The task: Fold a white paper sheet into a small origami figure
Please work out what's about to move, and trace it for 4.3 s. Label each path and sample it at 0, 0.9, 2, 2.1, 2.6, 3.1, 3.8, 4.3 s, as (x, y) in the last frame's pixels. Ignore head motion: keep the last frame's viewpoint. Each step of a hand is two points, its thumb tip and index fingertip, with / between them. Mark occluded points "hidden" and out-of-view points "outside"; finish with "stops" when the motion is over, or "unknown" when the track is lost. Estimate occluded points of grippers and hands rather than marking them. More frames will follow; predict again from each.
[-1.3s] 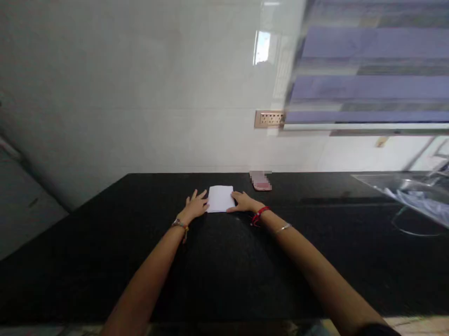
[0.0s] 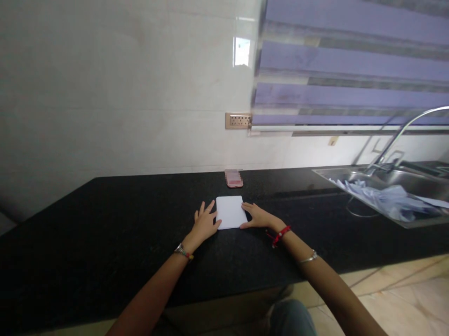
stack of white paper: (231, 212) (231, 212) (224, 202) stops
white paper sheet: hidden hidden hidden hidden hidden hidden (218, 224) (232, 230)
left hand: (220, 221)/(219, 215) (225, 227)/(222, 213) (218, 215)/(217, 206) (219, 214)/(217, 206) (217, 212)/(216, 204) (215, 210)/(217, 205) (230, 236)/(233, 231) (215, 242)/(217, 222)
right hand: (240, 230)/(238, 208) (241, 228)/(238, 210) (233, 215)/(230, 202) (234, 215)/(230, 201) (232, 214)/(230, 204) (236, 212)/(234, 213) (243, 235)/(237, 229) (248, 232)/(243, 222)

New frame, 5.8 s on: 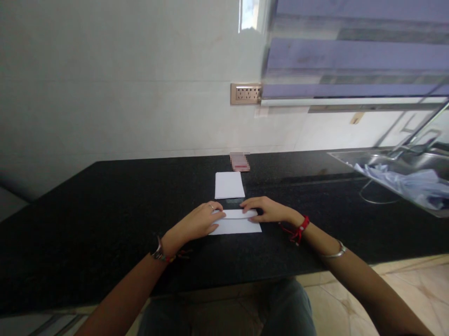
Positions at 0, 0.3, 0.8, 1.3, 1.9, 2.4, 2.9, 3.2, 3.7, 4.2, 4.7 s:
white paper sheet: (235, 221) (235, 224) (236, 224) (238, 225) (238, 224) (238, 225) (236, 225) (239, 222) (240, 213) (242, 216) (244, 225)
left hand: (219, 226)/(226, 218) (221, 234)/(225, 223) (221, 233)/(227, 227) (222, 233)/(230, 229) (222, 233)/(230, 229) (221, 233)/(229, 229) (221, 231)/(228, 217) (216, 213)/(214, 196) (226, 219)/(225, 207) (226, 218)/(220, 188) (225, 219)/(231, 199)
right hand: (250, 221)/(242, 215) (251, 229)/(241, 217) (251, 235)/(237, 222) (251, 231)/(239, 222) (252, 233)/(241, 226) (251, 234)/(240, 226) (249, 235)/(236, 217) (254, 213)/(249, 216) (250, 215)/(246, 210) (252, 213)/(247, 211) (253, 213)/(243, 212)

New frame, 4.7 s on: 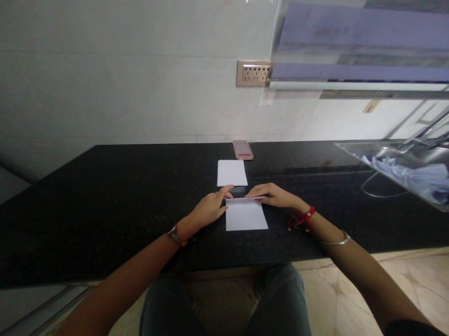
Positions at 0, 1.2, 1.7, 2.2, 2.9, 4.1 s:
left hand: (226, 206)/(233, 187) (229, 234)/(234, 227) (230, 234)/(242, 221) (230, 234)/(241, 225) (229, 234)/(239, 229) (229, 235)/(238, 221)
right hand: (255, 201)/(245, 200) (264, 232)/(244, 218) (258, 226)/(243, 218) (256, 222)/(243, 218) (257, 213)/(244, 217) (254, 216)/(241, 209)

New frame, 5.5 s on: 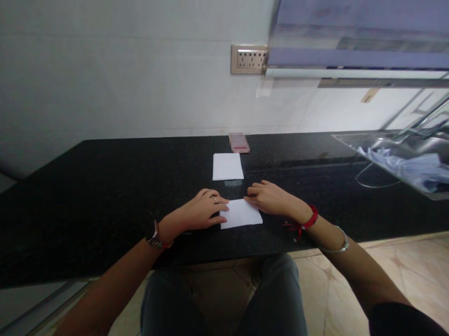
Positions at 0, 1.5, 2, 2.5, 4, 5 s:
white paper sheet: (240, 213) (235, 214) (231, 206) (237, 211) (240, 204) (232, 193)
left hand: (226, 222)/(230, 212) (230, 198)/(231, 204) (225, 193)/(225, 198) (225, 197)/(227, 201) (230, 212)/(234, 202) (225, 189)/(225, 188)
right hand: (250, 202)/(250, 202) (240, 198)/(240, 201) (249, 186)/(249, 188) (242, 194)/(243, 198) (247, 194)/(241, 188) (236, 194)/(228, 186)

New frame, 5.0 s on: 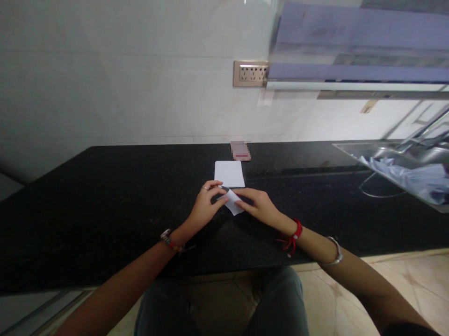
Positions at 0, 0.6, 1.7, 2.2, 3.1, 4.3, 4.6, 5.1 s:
white paper sheet: (234, 202) (235, 203) (242, 211) (245, 214) (243, 214) (239, 218) (239, 220) (224, 203)
left hand: (226, 197)/(226, 196) (227, 199)/(225, 198) (228, 207)/(230, 206) (231, 213)/(231, 211) (229, 216)/(232, 212) (233, 205)/(232, 205) (233, 203)/(232, 206) (214, 187)/(212, 190)
right hand: (237, 202)/(229, 194) (240, 199)/(235, 195) (239, 198)/(240, 203) (241, 199)/(240, 203) (238, 200)/(239, 203) (236, 204)/(235, 208) (235, 206)/(234, 209) (248, 202)/(251, 206)

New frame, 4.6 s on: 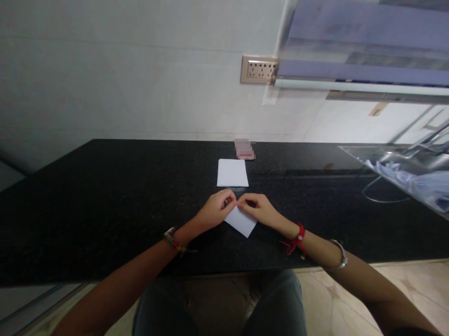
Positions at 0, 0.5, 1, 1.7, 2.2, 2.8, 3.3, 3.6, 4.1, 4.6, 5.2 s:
white paper sheet: (242, 220) (228, 202) (236, 211) (240, 209) (240, 212) (237, 216) stops
left hand: (236, 203)/(236, 206) (218, 186)/(216, 189) (230, 192)/(230, 197) (229, 202)/(230, 189) (222, 207)/(233, 205) (227, 210)/(234, 203) (225, 211)/(236, 204) (227, 212)/(237, 206) stops
right hand: (239, 205)/(237, 209) (252, 202)/(256, 206) (240, 207)/(233, 201) (241, 205)/(234, 201) (252, 203)/(243, 198) (249, 212)/(237, 211) (249, 215)/(238, 215) (250, 217)/(240, 215) (251, 220)/(241, 215) (258, 216)/(264, 219) (250, 210)/(250, 213)

